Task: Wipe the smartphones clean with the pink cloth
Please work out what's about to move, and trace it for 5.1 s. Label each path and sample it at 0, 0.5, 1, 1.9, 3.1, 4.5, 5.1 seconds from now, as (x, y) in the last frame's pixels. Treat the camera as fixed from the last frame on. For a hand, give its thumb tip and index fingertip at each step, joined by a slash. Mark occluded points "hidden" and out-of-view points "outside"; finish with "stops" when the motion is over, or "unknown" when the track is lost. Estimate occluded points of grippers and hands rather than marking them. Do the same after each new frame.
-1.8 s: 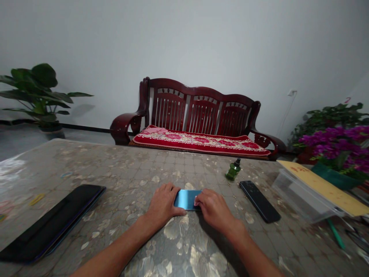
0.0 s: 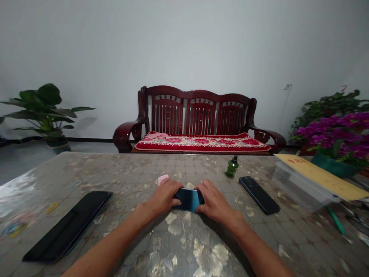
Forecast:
light blue smartphone: (189, 199) (187, 211) (191, 198) (255, 187) (256, 189) (259, 193) (259, 193)
small pink cloth: (163, 180) (163, 180) (163, 180) (163, 180) (163, 180) (166, 186) (180, 202)
left hand: (179, 204)/(183, 192) (175, 205)/(177, 210) (178, 193)/(184, 186) (169, 195)/(172, 186) (169, 196)/(172, 189) (163, 186)/(163, 184) (173, 204)/(180, 198)
right hand: (197, 209)/(195, 192) (194, 240)/(187, 192) unknown

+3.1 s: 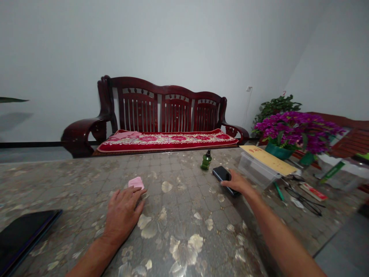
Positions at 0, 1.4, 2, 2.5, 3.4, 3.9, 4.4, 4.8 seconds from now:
small pink cloth: (136, 184) (138, 189) (154, 204) (164, 199) (164, 201) (168, 197) (176, 189) (174, 193)
purple smartphone: (18, 240) (18, 240) (18, 240) outside outside outside (138, 222) (155, 210)
left hand: (141, 200)/(145, 191) (135, 190)/(134, 187) (145, 208)/(153, 200) (16, 266)/outside outside outside (135, 211)/(130, 221) (154, 199)/(154, 203)
right hand: (222, 182)/(228, 169) (151, 195)/(149, 182) (152, 206)/(150, 198) (163, 202)/(161, 194) (163, 203)/(161, 198) (168, 199)/(164, 193) (177, 191)/(174, 182) (177, 194)/(170, 190)

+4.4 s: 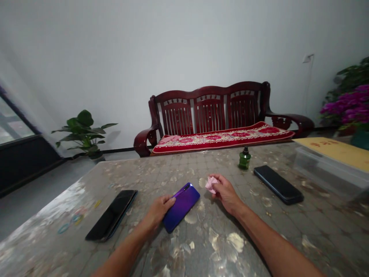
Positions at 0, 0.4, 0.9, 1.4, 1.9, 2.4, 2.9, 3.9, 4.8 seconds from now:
small pink cloth: (212, 185) (210, 188) (210, 187) (204, 187) (203, 188) (197, 195) (199, 192) (193, 194) (188, 200)
purple smartphone: (181, 207) (194, 200) (199, 197) (198, 198) (193, 202) (191, 203) (191, 202) (193, 203) (197, 201)
left hand: (179, 198)/(176, 206) (192, 192)/(193, 195) (201, 211)/(197, 191) (198, 207)/(197, 189) (190, 217)/(188, 199) (189, 216)/(189, 201) (189, 216)/(188, 197) (194, 216)/(193, 197) (189, 217)/(186, 193)
right hand: (213, 187)/(209, 178) (213, 190)/(206, 186) (213, 188)/(208, 183) (206, 189)/(203, 189) (207, 189)/(202, 192) (203, 193)/(198, 196) (203, 191)/(199, 195) (198, 194)/(195, 197) (193, 200)/(188, 202)

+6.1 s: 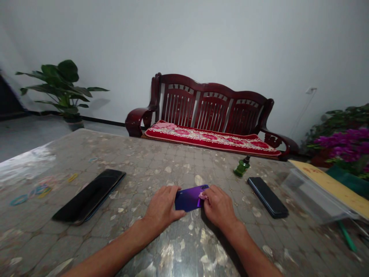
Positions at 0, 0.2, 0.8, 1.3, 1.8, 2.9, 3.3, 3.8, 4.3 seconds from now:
small pink cloth: (203, 195) (192, 204) (185, 205) (190, 199) (192, 196) (207, 189) (201, 187) (202, 192) (206, 195)
purple smartphone: (192, 198) (193, 198) (194, 198) (192, 198) (192, 197) (192, 196) (195, 196) (204, 200) (204, 201)
left hand: (181, 211)/(181, 192) (181, 211)/(181, 192) (182, 212)/(181, 192) (182, 213)/(181, 193) (182, 211)/(181, 193) (183, 209)/(181, 198) (188, 217)/(185, 203) (187, 208)/(202, 186) (188, 205)/(209, 191)
right hand: (207, 198)/(202, 200) (199, 206)/(193, 207) (194, 207)/(187, 207) (198, 200)/(191, 201) (200, 197)/(193, 198) (210, 192)/(206, 194) (204, 189)/(199, 191) (206, 192)/(200, 194) (212, 196)/(204, 198)

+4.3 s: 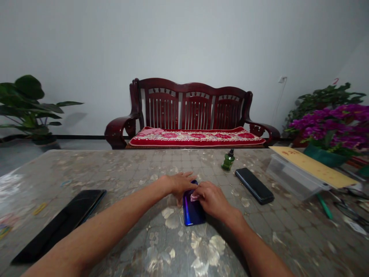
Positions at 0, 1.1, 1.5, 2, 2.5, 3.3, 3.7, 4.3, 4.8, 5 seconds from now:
small pink cloth: (194, 197) (193, 198) (197, 193) (195, 193) (202, 189) (206, 178) (202, 177) (197, 175) (196, 178) (196, 181)
purple smartphone: (194, 203) (188, 197) (188, 198) (185, 199) (186, 194) (187, 187) (186, 181) (180, 189) (181, 190) (181, 192)
left hand: (179, 210)/(199, 191) (177, 206)/(177, 193) (172, 207)/(178, 193) (171, 206)/(180, 197) (171, 202)/(180, 194) (173, 193)/(175, 191) (172, 185)/(173, 186) (172, 186)/(171, 192) (172, 205)/(173, 183) (171, 205)/(174, 184)
right hand: (200, 197)/(193, 200) (198, 197)/(193, 200) (199, 193)/(196, 197) (198, 192)/(196, 195) (202, 189)/(199, 190) (203, 176)/(202, 177) unknown

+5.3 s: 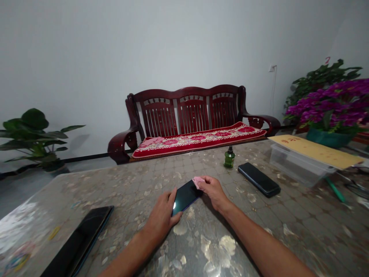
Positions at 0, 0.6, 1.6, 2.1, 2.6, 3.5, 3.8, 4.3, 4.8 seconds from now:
small pink cloth: (198, 182) (202, 177) (205, 171) (199, 168) (184, 180) (184, 184) (187, 180) (187, 180) (184, 186)
purple smartphone: (186, 197) (187, 198) (185, 178) (181, 179) (179, 181) (177, 184) stops
left hand: (178, 212)/(179, 190) (176, 209)/(172, 185) (185, 174)/(185, 166) (172, 171)/(180, 167) unknown
right hand: (196, 183)/(194, 180) (200, 177)/(198, 174) (203, 171)/(204, 167) (201, 168)/(198, 166) (191, 181)/(183, 179) (189, 184)/(182, 184) (192, 182)/(184, 181) stops

